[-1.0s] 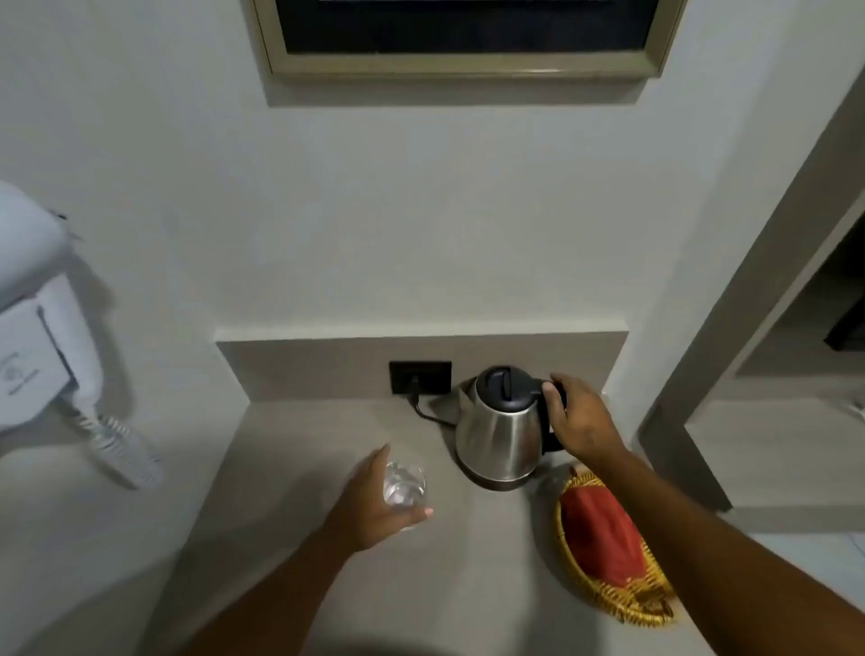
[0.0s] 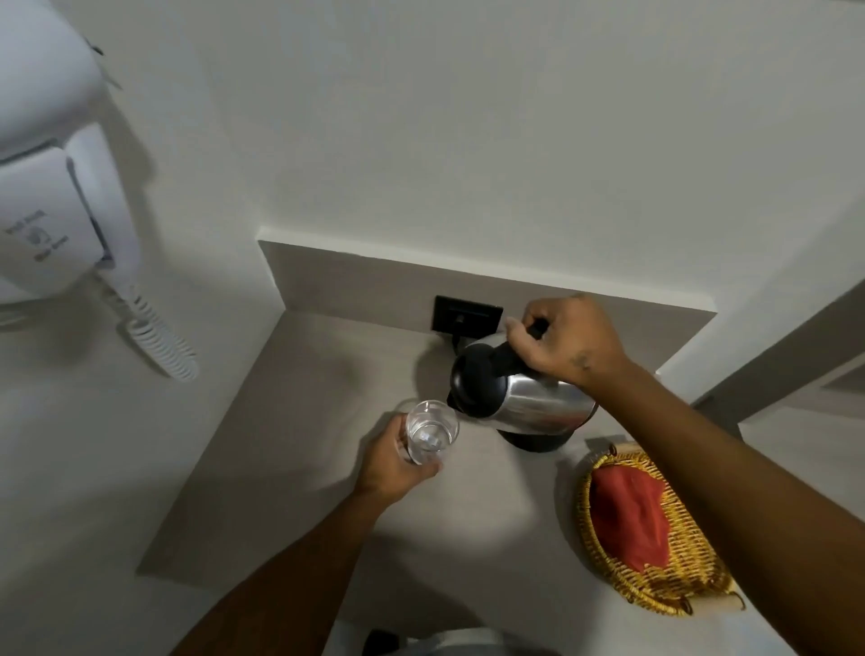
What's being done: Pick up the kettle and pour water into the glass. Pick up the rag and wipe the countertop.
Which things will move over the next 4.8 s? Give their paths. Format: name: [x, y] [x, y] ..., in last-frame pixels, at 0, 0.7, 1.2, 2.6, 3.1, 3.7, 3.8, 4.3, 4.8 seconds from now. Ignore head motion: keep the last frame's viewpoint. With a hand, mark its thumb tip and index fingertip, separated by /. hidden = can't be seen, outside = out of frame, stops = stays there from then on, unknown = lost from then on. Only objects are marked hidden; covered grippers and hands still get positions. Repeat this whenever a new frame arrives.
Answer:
stainless steel kettle with black handle: [524, 390] [512, 357] [513, 350] [517, 386] [542, 377] [548, 385] stops
red rag: [630, 515] [630, 515] [630, 515] [630, 515] [630, 515] [630, 515] [630, 515] [626, 486] [519, 474]
left hand: [442, 469]/[421, 429] [440, 472]/[422, 431] [443, 469]/[422, 425] [442, 471]/[424, 423] [442, 474]/[427, 420] [442, 477]/[428, 424] [442, 479]/[429, 422] [438, 474]/[412, 413] [433, 476]/[405, 414]
right hand: [508, 320]/[523, 341] [434, 334]/[466, 336] [427, 330]/[454, 332] [552, 318]/[555, 338] [623, 342]/[622, 359] [676, 375]/[646, 381] [657, 427]/[650, 429] [603, 501]/[625, 476] [498, 493]/[518, 462]

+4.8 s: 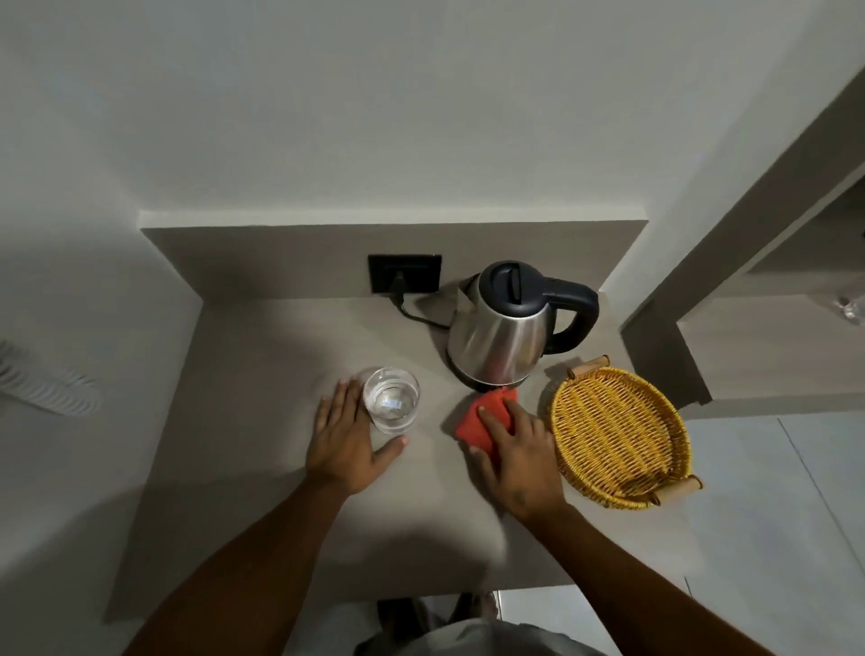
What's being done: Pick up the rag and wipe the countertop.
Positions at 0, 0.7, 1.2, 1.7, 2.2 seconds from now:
clear drinking glass: [391, 399] [376, 369] [348, 370] [335, 380] [383, 390]
red rag: [488, 419] [413, 440] [439, 410] [402, 381] [453, 414]
left hand: [405, 440]/[364, 386] [404, 393]/[371, 345] [377, 397]/[340, 351] [370, 402]/[332, 359] [408, 418]/[378, 370]
right hand: [471, 442]/[485, 407] [390, 479]/[384, 447] [419, 447]/[418, 414] [374, 407]/[379, 378] [441, 438]/[447, 411]

